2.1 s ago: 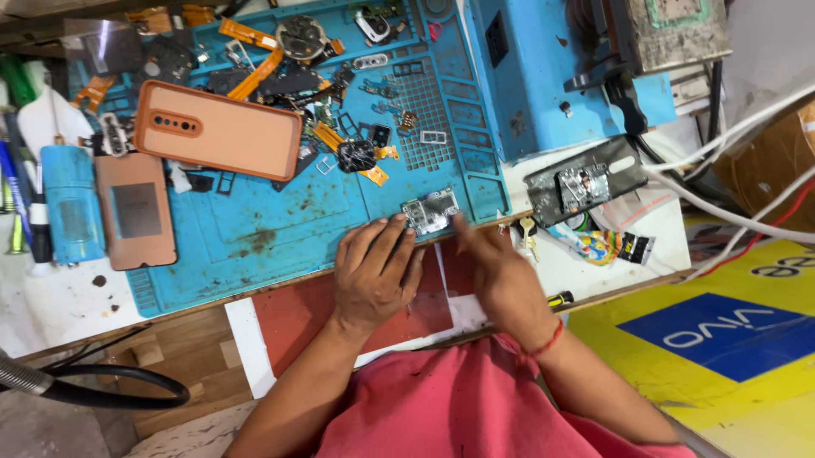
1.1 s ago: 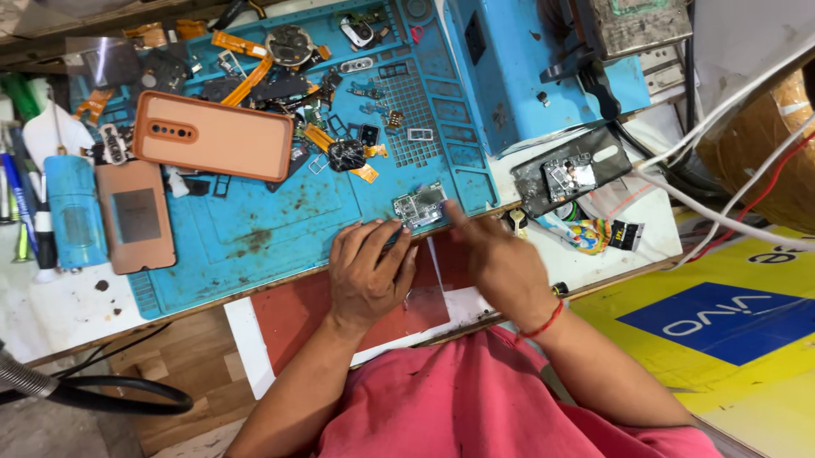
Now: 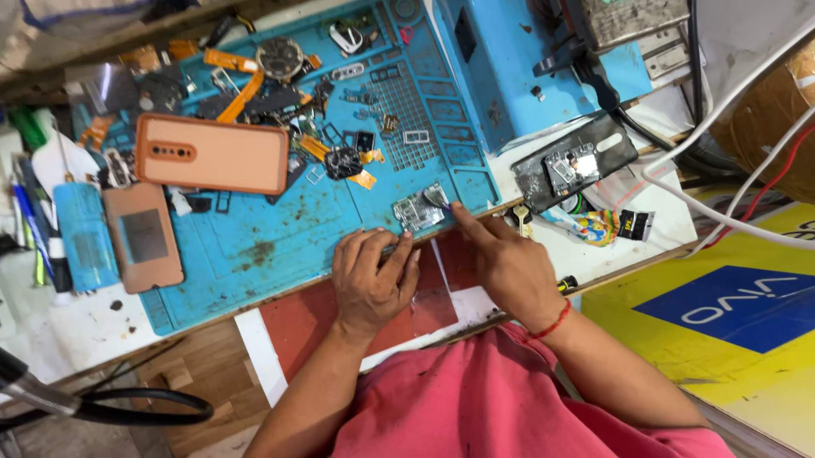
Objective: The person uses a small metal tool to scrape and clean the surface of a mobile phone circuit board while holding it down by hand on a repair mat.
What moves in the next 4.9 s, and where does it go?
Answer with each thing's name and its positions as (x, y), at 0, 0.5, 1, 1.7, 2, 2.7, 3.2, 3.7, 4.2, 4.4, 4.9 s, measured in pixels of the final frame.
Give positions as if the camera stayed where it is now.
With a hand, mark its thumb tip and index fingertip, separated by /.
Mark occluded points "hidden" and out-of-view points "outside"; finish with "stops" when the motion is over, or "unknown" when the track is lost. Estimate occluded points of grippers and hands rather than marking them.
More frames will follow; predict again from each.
right hand: (482, 256)/(453, 214) (482, 249)/(453, 204) (479, 257)/(449, 211) (470, 261)/(437, 213) (481, 247)/(451, 200) (488, 255)/(459, 207) (467, 257)/(448, 199) (459, 252)/(444, 208) (468, 251)/(448, 208) (467, 254)/(440, 212) (483, 255)/(455, 216)

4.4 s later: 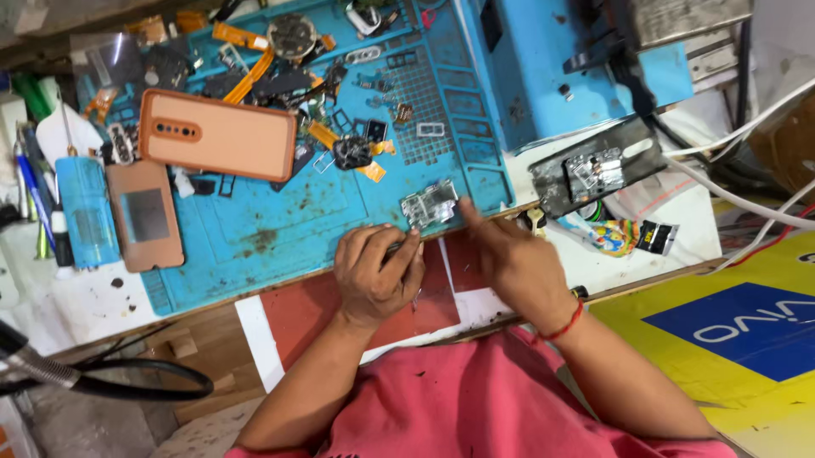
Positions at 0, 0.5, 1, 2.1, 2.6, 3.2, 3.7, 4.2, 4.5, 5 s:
small phone circuit board: (429, 205) (430, 202) (424, 211) (428, 210) (430, 211) (434, 214) (439, 205) (456, 189) (455, 187) (405, 204)
small purple-handled cleaning tool: (457, 204) (465, 202) (455, 208) (452, 209) (464, 194) (432, 236) (435, 232) (499, 200) (505, 224) (417, 226)
left hand: (417, 244)/(416, 232) (419, 246)/(420, 232) (415, 250)/(413, 238) (420, 249)/(419, 238) (423, 253)/(423, 239) (423, 255)/(421, 242) (425, 254)/(421, 241) (446, 236)/(426, 192) (453, 215)/(442, 165) (397, 241)/(394, 230)
right hand: (477, 256)/(452, 212) (493, 258)/(467, 216) (493, 258)/(459, 211) (483, 258)/(451, 212) (490, 254)/(456, 210) (479, 268)/(442, 227) (471, 262)/(443, 226) (527, 243)/(508, 205) (523, 264)/(512, 225) (466, 269)/(425, 236)

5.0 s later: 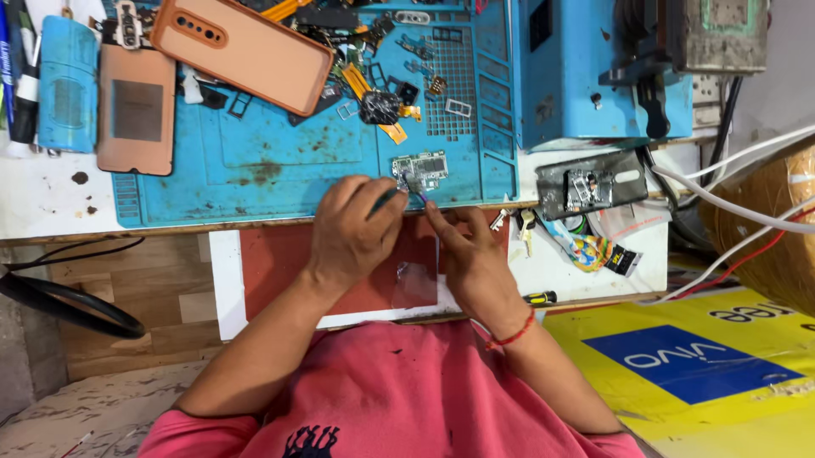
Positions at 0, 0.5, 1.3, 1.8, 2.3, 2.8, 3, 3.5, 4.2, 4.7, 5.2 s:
small phone circuit board: (419, 169) (425, 176) (417, 169) (416, 167) (419, 171) (443, 171) (442, 172) (433, 170) (434, 169) (444, 166) (432, 166)
small purple-handled cleaning tool: (422, 196) (421, 171) (433, 193) (440, 173) (434, 185) (433, 192) (434, 193) (438, 194) (460, 184) (432, 194) (440, 194)
left hand: (401, 205)/(402, 192) (406, 208)/(406, 195) (404, 197)/(400, 187) (404, 200)/(400, 189) (412, 194)/(393, 153) (429, 197)/(416, 152) (429, 198)/(424, 150) (426, 201)/(411, 154) (417, 198)/(418, 152) (421, 192)/(417, 172) (413, 197)/(413, 189)
right hand: (458, 249)/(429, 207) (458, 230)/(435, 191) (461, 236)/(437, 190) (462, 232)/(442, 184) (457, 236)/(443, 193) (465, 247)/(443, 199) (472, 247)/(452, 198) (464, 239)/(452, 192) (477, 239)/(462, 192) (462, 247)/(447, 197) (476, 247)/(453, 198)

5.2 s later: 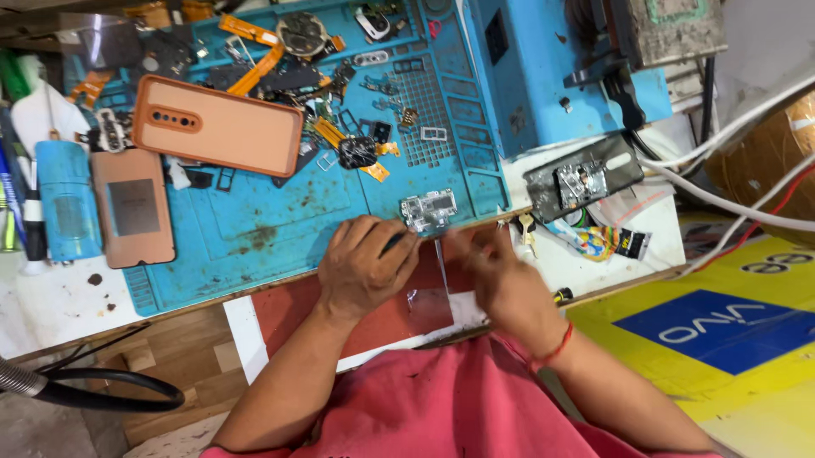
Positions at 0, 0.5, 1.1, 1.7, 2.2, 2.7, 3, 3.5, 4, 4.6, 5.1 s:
small phone circuit board: (428, 210) (428, 213) (431, 206) (447, 192) (447, 194) (425, 216) (426, 217) (424, 224) (429, 216) (419, 205) (422, 207)
small purple-handled cleaning tool: (442, 229) (454, 216) (416, 228) (426, 243) (469, 236) (429, 234) (442, 234) (434, 242) (445, 219) (430, 213) (429, 238)
left hand: (415, 242)/(413, 236) (417, 242)/(414, 238) (420, 239)/(413, 245) (426, 238)/(415, 198) (452, 225)/(425, 186) (424, 242)/(404, 212) (422, 248)/(407, 211) (423, 248)/(406, 217) (421, 240)/(409, 195) (413, 236)/(407, 231) (416, 240)/(410, 233)
right hand: (486, 273)/(454, 232) (488, 269)/(455, 229) (466, 259)/(432, 226) (476, 282)/(441, 249) (495, 272)/(482, 244) (467, 278)/(442, 234) (476, 273)/(449, 233) (483, 283)/(448, 244) (479, 269)/(454, 229) (463, 264)/(442, 227) (468, 281)/(436, 238)

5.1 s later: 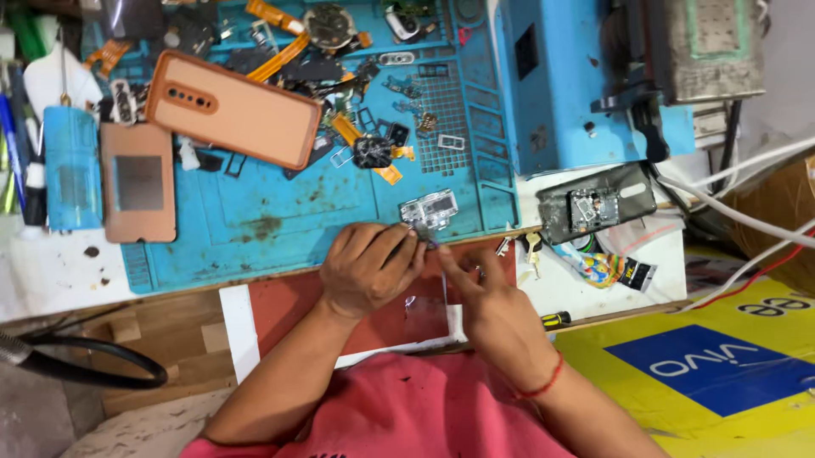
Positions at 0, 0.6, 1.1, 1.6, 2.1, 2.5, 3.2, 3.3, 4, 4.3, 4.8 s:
small purple-handled cleaning tool: (432, 243) (425, 233) (460, 212) (460, 219) (461, 216) (441, 243) (461, 228) (445, 236) (451, 197) (459, 210) (447, 227)
left hand: (420, 244)/(414, 236) (425, 253)/(419, 248) (428, 245)/(421, 240) (420, 250)/(412, 247) (422, 243)/(415, 202) (419, 248)/(428, 202) (420, 243)/(411, 240) (421, 242)/(411, 239) (424, 241)/(412, 242) (421, 246)/(407, 245) (426, 249)/(418, 250)
right hand: (466, 290)/(438, 244) (450, 279)/(433, 237) (476, 270)/(464, 227) (486, 276)/(460, 232) (483, 275)/(463, 230) (482, 279)/(454, 238) (486, 263)/(466, 226) (480, 275)/(457, 240) (477, 256)/(462, 212) (488, 262)/(472, 226) (482, 262)/(460, 223)

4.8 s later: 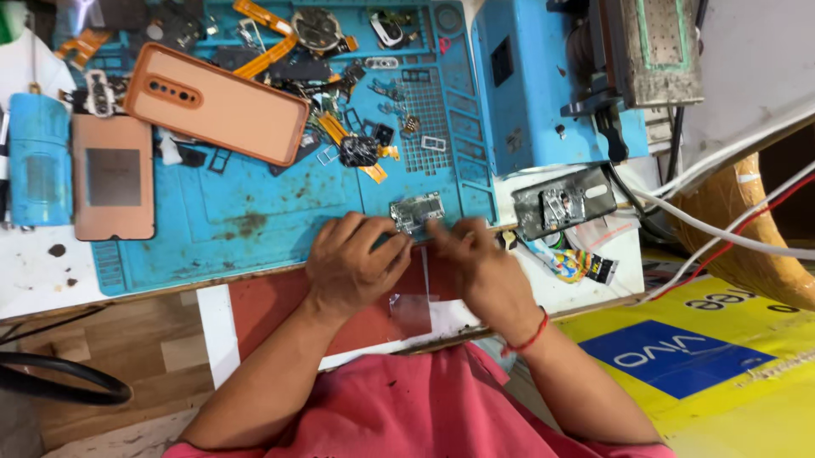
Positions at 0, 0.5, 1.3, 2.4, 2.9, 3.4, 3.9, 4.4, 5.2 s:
small purple-handled cleaning tool: (425, 223) (407, 235) (433, 223) (411, 221) (410, 229) (436, 215) (436, 216) (441, 204) (421, 227)
left hand: (407, 243)/(399, 245) (406, 245)/(400, 247) (403, 240)/(395, 243) (404, 237)/(397, 237) (402, 238)/(397, 238) (404, 237)/(398, 234) (402, 234)/(395, 200) stops
right hand: (460, 255)/(438, 218) (450, 269)/(421, 232) (464, 268)/(435, 232) (453, 257)/(421, 219) (447, 262)/(422, 225) (462, 257)/(436, 224) (458, 266)/(437, 225) (463, 258)/(444, 219) (445, 269)/(429, 227)

